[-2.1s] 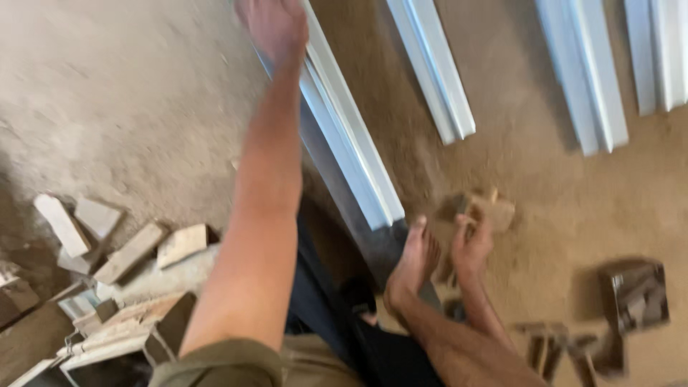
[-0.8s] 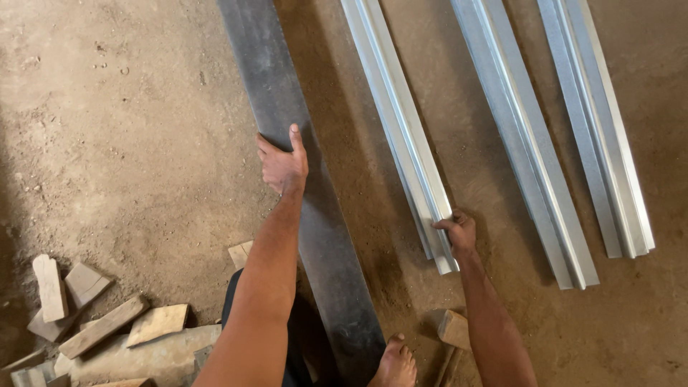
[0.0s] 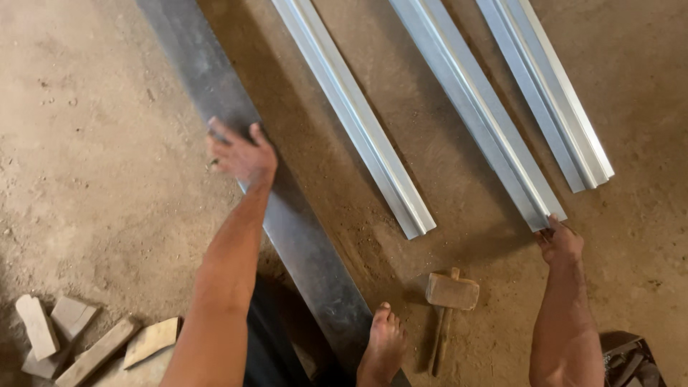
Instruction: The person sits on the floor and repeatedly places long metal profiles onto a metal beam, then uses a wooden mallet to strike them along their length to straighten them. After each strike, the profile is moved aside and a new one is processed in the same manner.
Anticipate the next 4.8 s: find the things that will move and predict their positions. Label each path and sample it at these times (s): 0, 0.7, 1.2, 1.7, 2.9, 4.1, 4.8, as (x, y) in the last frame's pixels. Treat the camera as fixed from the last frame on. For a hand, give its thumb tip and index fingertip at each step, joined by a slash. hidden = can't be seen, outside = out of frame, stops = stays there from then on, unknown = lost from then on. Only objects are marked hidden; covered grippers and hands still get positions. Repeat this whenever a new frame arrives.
wooden mallet: (449, 301) (449, 301) (449, 301) (449, 301) (413, 308) (388, 139) outside
long ribbed silver metal profile: (473, 108) (331, 127) (251, 151) (268, 173) (304, 222) (283, 154) (244, 110)
left hand: (260, 115)/(214, 113) (349, 100)/(330, 95) (280, 111)/(214, 97) (286, 130)/(238, 106) (365, 214)/(339, 224) (194, 52)/(178, 78) (205, 62)/(209, 98)
right hand: (550, 208)/(550, 210) (349, 285)/(372, 261) (338, 284)/(358, 252) (351, 296)/(366, 275) (426, 341)/(424, 330) (388, 179)/(383, 189) outside/(270, 25)

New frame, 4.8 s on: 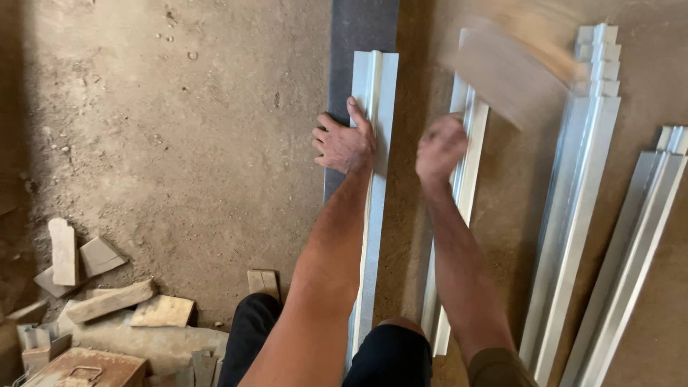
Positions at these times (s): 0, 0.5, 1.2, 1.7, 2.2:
wooden mallet: (505, 75) (554, 56) (441, 137) (590, 263) (463, 172)
left hand: (351, 100)/(328, 121) (350, 101)/(328, 122) (349, 99)/(327, 117) (350, 96)/(322, 111) (348, 94)/(316, 104)
right hand: (467, 115)/(443, 131) (470, 125)/(446, 138) (458, 191)/(436, 196) (476, 233)/(451, 235) (428, 217)/(421, 233)

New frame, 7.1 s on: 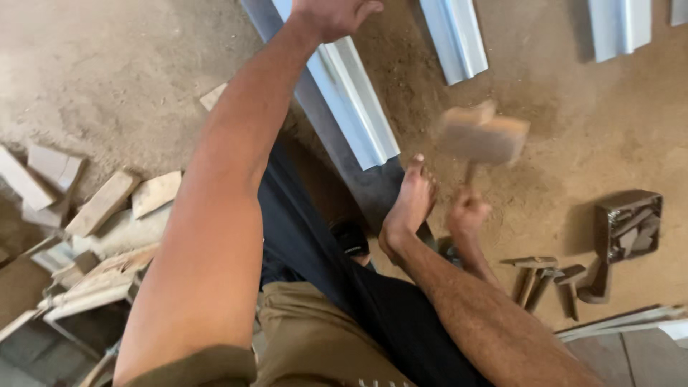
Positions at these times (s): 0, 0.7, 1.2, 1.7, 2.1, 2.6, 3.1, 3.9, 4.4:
wooden mallet: (480, 145) (497, 160) (497, 160) (497, 160) (497, 160) (497, 160) (494, 168) (512, 140) (513, 157)
long ribbed silver metal profile: (335, 70) outside outside outside outside outside (318, 31) (320, 36) (311, 13)
right hand: (465, 183)/(456, 200) (390, 51)/outside (343, 123)/(377, 59) (360, 135)/(384, 112) (372, 151)/(392, 132) (377, 155)/(397, 130) (416, 172)/(420, 159) (456, 187)/(457, 183) (464, 184)/(462, 195)

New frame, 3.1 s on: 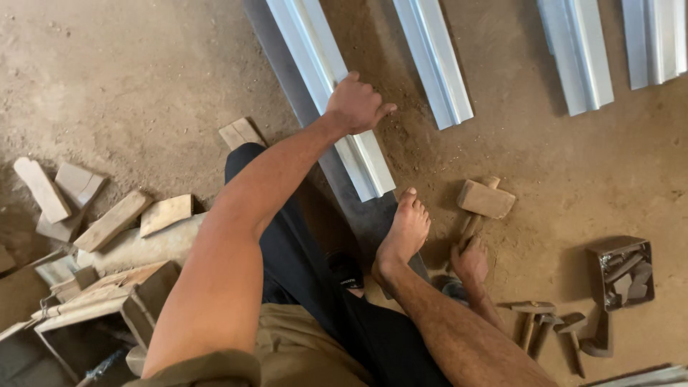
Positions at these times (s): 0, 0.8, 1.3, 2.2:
wooden mallet: (482, 206) (499, 183) (501, 200) outside
long ribbed silver metal profile: (325, 81) (326, 85) (319, 67) outside
left hand: (394, 109)/(356, 121) (387, 110)/(356, 123) (390, 114)/(362, 125) outside
right hand: (407, 206)/(411, 194) (447, 224)/(448, 221) (454, 221)/(453, 233) outside

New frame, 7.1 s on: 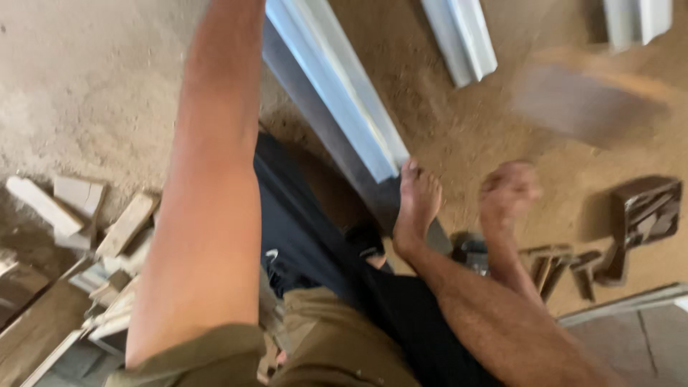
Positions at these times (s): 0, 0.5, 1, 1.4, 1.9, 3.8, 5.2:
wooden mallet: (581, 108) (602, 221) (496, 174) stops
long ribbed silver metal profile: hidden hidden (315, 38) outside outside outside outside
long ribbed silver metal profile: (636, 19) (636, 19) (636, 19) (636, 19) (636, 19) outside outside
right hand: (424, 155)/(425, 173) (475, 197)/(473, 200) (448, 144)/(471, 125) (425, 85)/(442, 55) (455, 32)/(475, 5) (646, 12)/(631, 23) (372, 158)/(393, 114)

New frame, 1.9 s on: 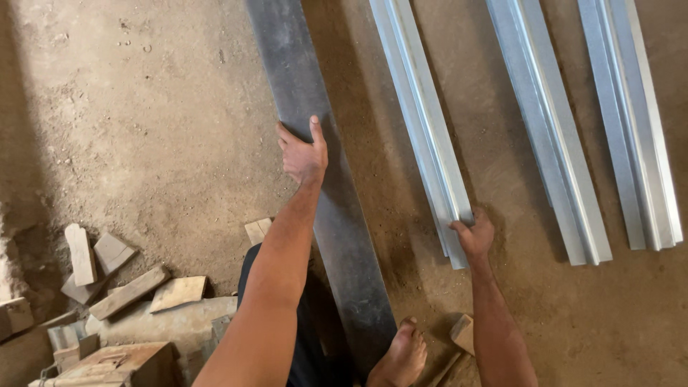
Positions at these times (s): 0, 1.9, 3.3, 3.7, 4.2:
long ribbed silver metal profile: (548, 124) (568, 197) (328, 131) (332, 141) (334, 151)
right hand: (451, 219)/(468, 205) (598, 247)/(589, 251) (366, 297)/(392, 265) (373, 296)/(396, 275) (375, 309)/(395, 290)

